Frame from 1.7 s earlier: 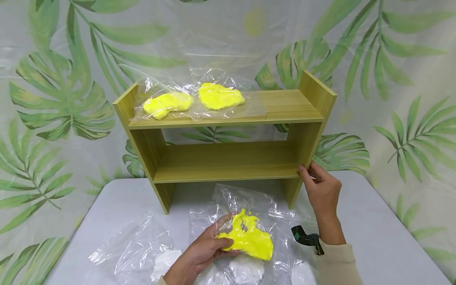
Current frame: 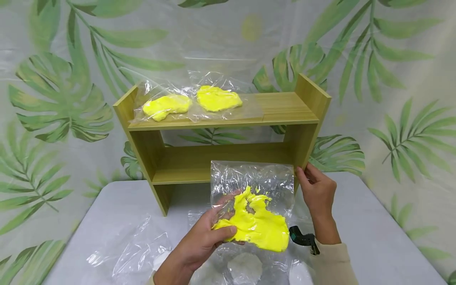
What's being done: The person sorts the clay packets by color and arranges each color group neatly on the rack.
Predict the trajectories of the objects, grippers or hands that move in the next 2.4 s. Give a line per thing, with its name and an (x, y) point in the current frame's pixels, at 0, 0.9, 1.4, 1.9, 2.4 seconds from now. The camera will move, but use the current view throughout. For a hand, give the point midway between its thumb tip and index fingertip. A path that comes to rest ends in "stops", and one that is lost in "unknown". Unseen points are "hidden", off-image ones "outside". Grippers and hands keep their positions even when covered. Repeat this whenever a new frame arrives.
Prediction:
bag of ragged yellow clay: (254, 223) (266, 185) (264, 147) (269, 91) (284, 69)
left hand: (241, 209) (250, 171) (247, 134) (255, 79) (272, 57)

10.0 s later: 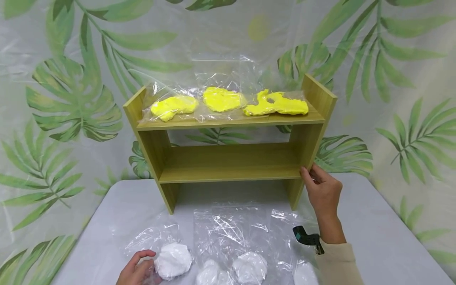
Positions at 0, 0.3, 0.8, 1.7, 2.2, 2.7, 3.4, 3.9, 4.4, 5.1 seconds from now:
bag of round white clay: (172, 260) (174, 256) (175, 256) (176, 257) (176, 257) (176, 257) (174, 253) (173, 250) (182, 245) (199, 225)
left hand: (161, 255) (165, 251) (168, 251) (170, 255) (170, 256) (171, 256) (168, 251) (163, 247) (172, 239) (186, 222)

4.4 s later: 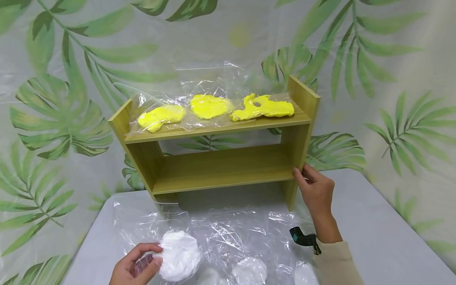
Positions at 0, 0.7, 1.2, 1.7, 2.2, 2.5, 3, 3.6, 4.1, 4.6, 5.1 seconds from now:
bag of round white clay: (177, 255) (193, 233) (205, 208) (203, 184) (198, 171) (194, 169) (190, 173) (183, 171) stops
left hand: (167, 250) (179, 232) (193, 207) (195, 182) (192, 168) (190, 163) (190, 166) (182, 164) (171, 157) (174, 178) (181, 196)

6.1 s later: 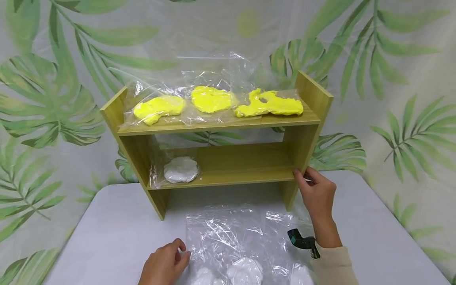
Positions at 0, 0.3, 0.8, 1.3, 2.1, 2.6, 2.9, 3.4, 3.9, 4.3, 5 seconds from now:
bag of oblong white clay: (205, 277) (205, 277) (206, 278) (203, 278) (198, 276) (197, 276) (197, 275) (195, 276) (194, 276) (190, 276) (187, 278)
left hand: (191, 252) (194, 267) (199, 274) (201, 281) (198, 273) (199, 272) (200, 273) (196, 274) (195, 277) (191, 275) (185, 277)

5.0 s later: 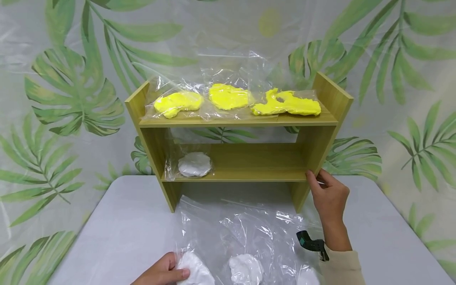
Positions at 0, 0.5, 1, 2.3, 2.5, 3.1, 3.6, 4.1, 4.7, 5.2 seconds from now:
bag of oblong white clay: (196, 270) (192, 268) (199, 270) (228, 191) (230, 180) (240, 167) (222, 165) (213, 167) (216, 165) (214, 168)
left hand: (194, 268) (201, 264) (213, 262) (230, 186) (232, 178) (238, 165) (220, 152) (203, 162) (203, 161) (195, 157)

